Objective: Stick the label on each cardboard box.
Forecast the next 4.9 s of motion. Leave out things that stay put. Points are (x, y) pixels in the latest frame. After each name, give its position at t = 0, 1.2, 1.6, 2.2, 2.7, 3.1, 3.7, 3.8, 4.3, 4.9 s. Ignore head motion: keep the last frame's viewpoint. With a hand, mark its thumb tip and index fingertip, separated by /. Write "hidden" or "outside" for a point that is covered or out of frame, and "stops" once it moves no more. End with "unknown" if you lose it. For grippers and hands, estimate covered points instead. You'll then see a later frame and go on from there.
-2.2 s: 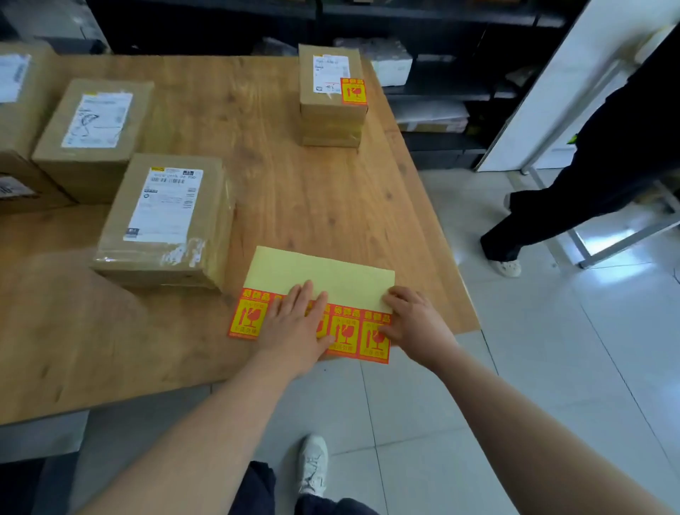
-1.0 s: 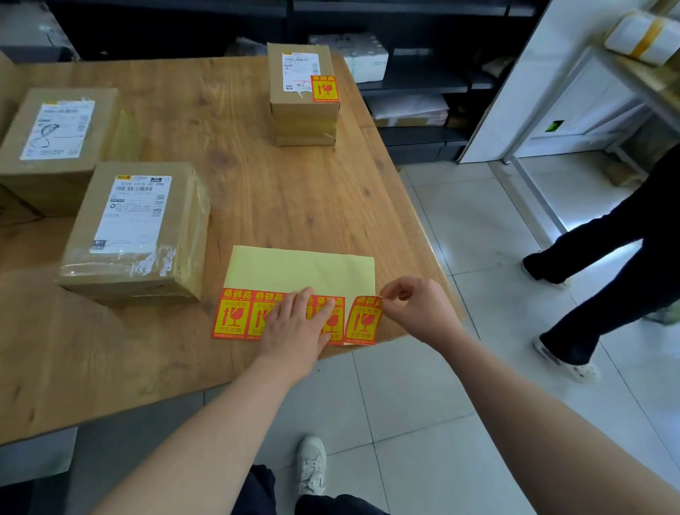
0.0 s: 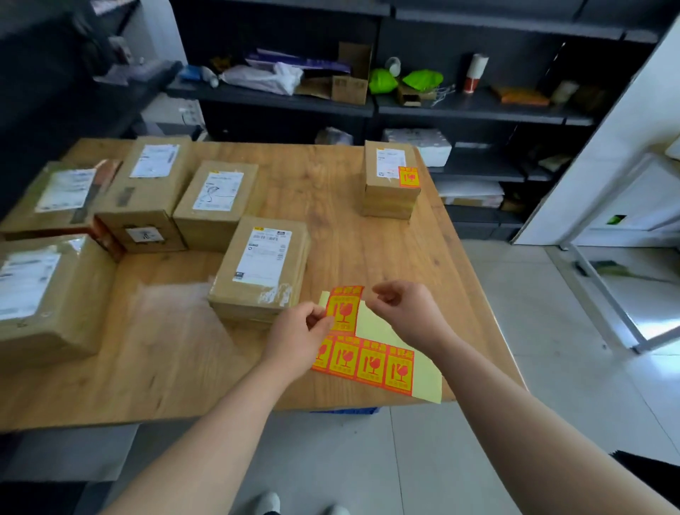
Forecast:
red and yellow fragile sticker: (343, 309) (274, 276) (276, 281) (276, 283) stops
left hand: (333, 316)/(331, 323) (263, 280)/(254, 269) (267, 287)/(258, 272) (268, 290)/(259, 272) (267, 290)/(268, 282) (266, 287)/(277, 263) (242, 283)/(245, 257) stops
right hand: (367, 298)/(370, 293) (288, 284)/(289, 296) (288, 288)/(291, 298) (288, 292)/(290, 302) (286, 290)/(292, 292) (284, 286)/(289, 264) (277, 287)/(275, 261) (277, 289)/(274, 263) (264, 302)/(268, 274) (274, 313)/(275, 284)

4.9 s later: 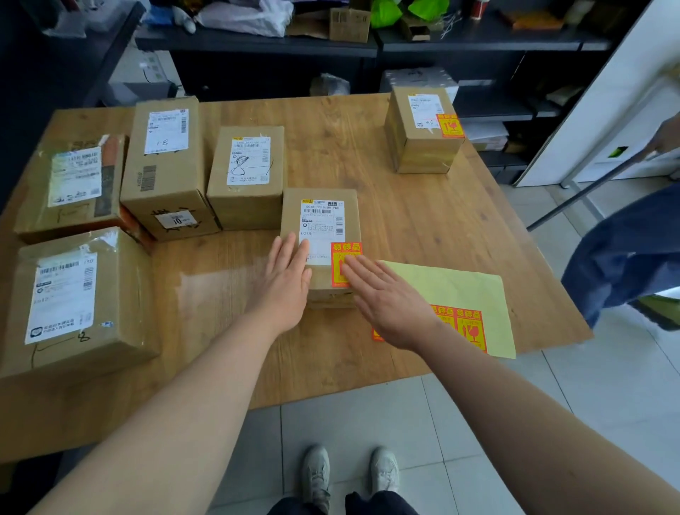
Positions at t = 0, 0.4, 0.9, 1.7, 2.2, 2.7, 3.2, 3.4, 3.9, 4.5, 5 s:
small taped cardboard box: (321, 244) (323, 245) (357, 165) (351, 121) stops
small cardboard box marked 8: (248, 175) (248, 175) (248, 175) (248, 175) (248, 175) (253, 175) (286, 221) (291, 240) (290, 248) stops
red and yellow fragile sticker: (345, 264) (349, 263) (386, 166) (373, 123) stops
left hand: (308, 267)/(302, 237) (300, 271)/(288, 266) (337, 178)/(321, 193) (337, 132)/(326, 139) (306, 146)/(294, 137) (237, 198)/(218, 167) (263, 250)/(252, 233) (267, 270)/(255, 249) (292, 299)/(271, 268) (435, 327)/(432, 296) (441, 337)/(425, 290)
right hand: (355, 294)/(345, 261) (357, 274)/(357, 272) (400, 170)/(390, 176) (382, 127)/(386, 139) (364, 136)/(361, 133) (272, 197)/(273, 173) (305, 253)/(305, 222) (312, 276)/(313, 241) (345, 283)/(351, 248) (477, 333)/(484, 295) (472, 314)/(465, 300)

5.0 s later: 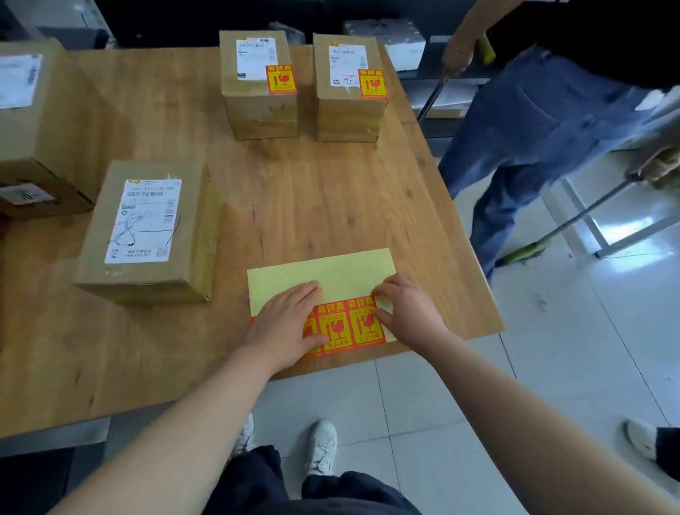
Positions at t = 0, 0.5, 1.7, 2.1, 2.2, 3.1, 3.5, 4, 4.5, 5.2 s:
red and yellow fragile sticker: (365, 322) (365, 322) (365, 322) (364, 323) (365, 325) (388, 310) (311, 296) (186, 263) (152, 248) (163, 250)
left hand: (332, 332)/(323, 278) (331, 331)/(320, 275) (331, 332)/(324, 278) (329, 332)/(338, 291) (329, 332)/(338, 291) (336, 318)/(336, 291) (297, 295)/(297, 302) (175, 269)/(175, 283) (141, 257)/(135, 260) (149, 257)/(137, 241)
right hand: (373, 305)/(371, 289) (372, 305)/(369, 298) (374, 293)/(373, 289) (377, 291)/(374, 297) (379, 294)/(375, 300) (412, 279)/(406, 284) (334, 261)/(333, 270) (213, 261)/(219, 273) (178, 248)/(185, 261) (183, 252)/(194, 265)

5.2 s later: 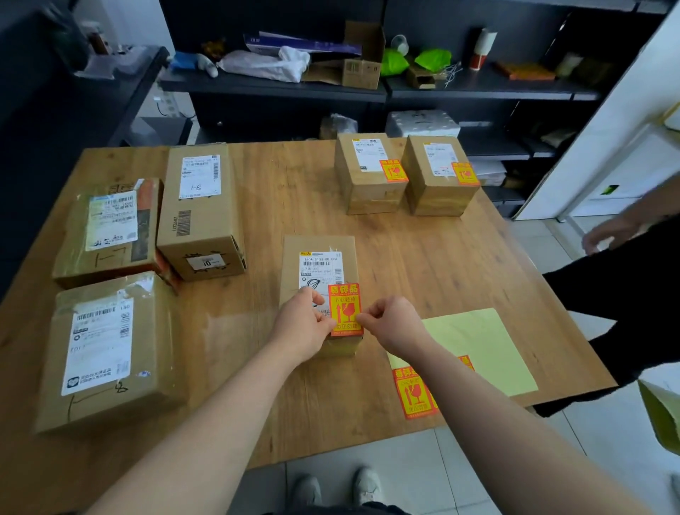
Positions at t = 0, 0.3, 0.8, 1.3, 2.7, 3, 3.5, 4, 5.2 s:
small cardboard box marked 8: (320, 285) (320, 285) (320, 285) (320, 285) (320, 285) (320, 285) (320, 285) (320, 285) (323, 218)
red and yellow fragile sticker: (345, 310) (346, 309) (345, 311) (345, 311) (345, 313) (338, 312) (340, 311) (344, 311) (348, 217)
left hand: (334, 316)/(323, 302) (333, 316)/(322, 304) (329, 318)/(317, 305) (329, 319)/(321, 311) (326, 310)/(325, 279) (317, 316)/(312, 283) (310, 319)/(308, 287) (303, 321)/(282, 291) (306, 234)/(286, 234)
right hand: (356, 312)/(362, 323) (356, 313)/(362, 323) (356, 315)/(364, 323) (354, 315)/(366, 320) (353, 312)/(356, 280) (344, 317)/(336, 285) (346, 320)/(345, 287) (363, 318)/(361, 287) (359, 223)/(352, 225)

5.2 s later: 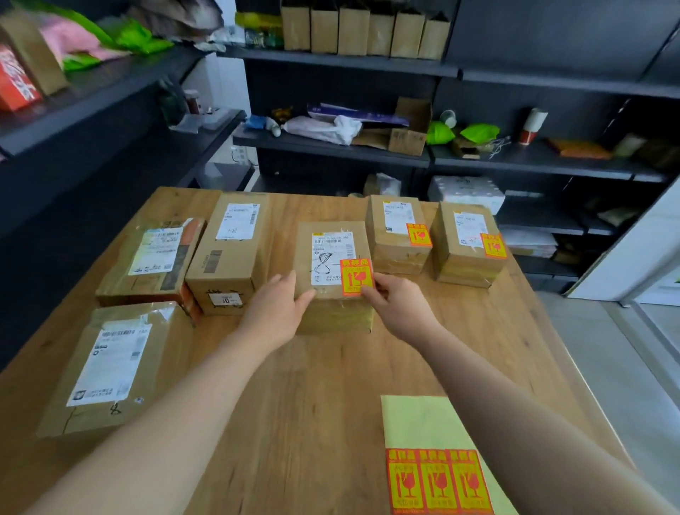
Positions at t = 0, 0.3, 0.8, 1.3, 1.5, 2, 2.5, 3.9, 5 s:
small cardboard box marked 8: (334, 273) (333, 218) (335, 222) stops
long cardboard box marked 1-8: (232, 250) (232, 250) (232, 250) (232, 250) (232, 250) (238, 249) (258, 262) (291, 370) (291, 370)
yellow sticker backing sheet: (441, 457) (441, 457) (441, 457) (441, 457) (441, 457) (441, 457) (441, 457) (441, 457) (465, 451)
red and yellow fragile sticker: (356, 276) (350, 218) (351, 227) stops
left hand: (312, 287)/(295, 283) (312, 221)/(301, 218) (317, 230)/(312, 230) (303, 224)/(297, 220) (266, 252)/(253, 241) (213, 284)/(200, 266) (229, 290)/(217, 261) (385, 427)/(378, 393) (452, 481)/(440, 420)
right hand: (363, 284)/(359, 284) (354, 220)/(352, 222) (355, 232)/(356, 237) (345, 230)/(346, 228) (310, 240)/(314, 234) (237, 275)/(248, 252) (251, 304)/(272, 263) (430, 442)/(437, 399) (479, 465)/(473, 444)

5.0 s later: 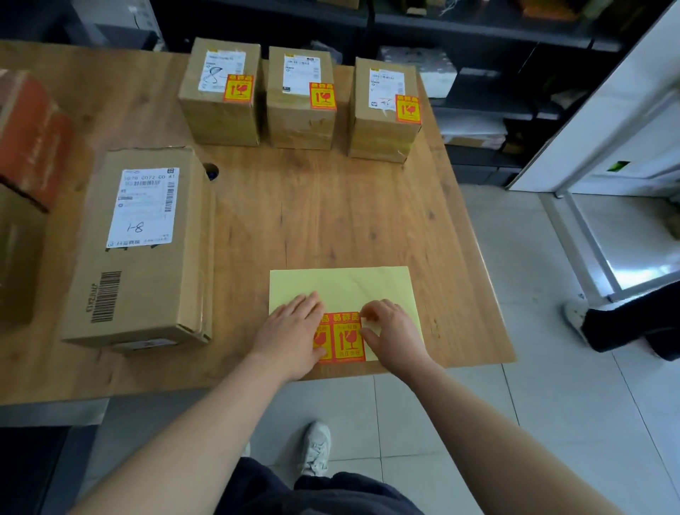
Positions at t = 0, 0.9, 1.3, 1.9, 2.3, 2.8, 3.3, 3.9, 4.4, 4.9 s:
red and yellow fragile sticker: (348, 337) (348, 336) (349, 337) (348, 340) (360, 305) (311, 275) (215, 247) (169, 244) (167, 246) (175, 248)
left hand: (331, 341)/(327, 291) (330, 341)/(326, 291) (329, 342)/(326, 292) (326, 343)/(324, 299) (326, 343)/(325, 299) (295, 280)/(295, 280) (197, 253)/(194, 263) (141, 245)/(134, 260) (130, 244)/(101, 263) (144, 245)/(116, 254)
right hand: (360, 326)/(359, 310) (363, 305)/(362, 310) (363, 307)/(363, 304) (365, 314)/(362, 318) (385, 289)/(384, 297) (327, 257)/(331, 262) (234, 221)/(230, 226) (186, 233)/(190, 248) (189, 240)/(192, 256) (190, 240)/(207, 253)

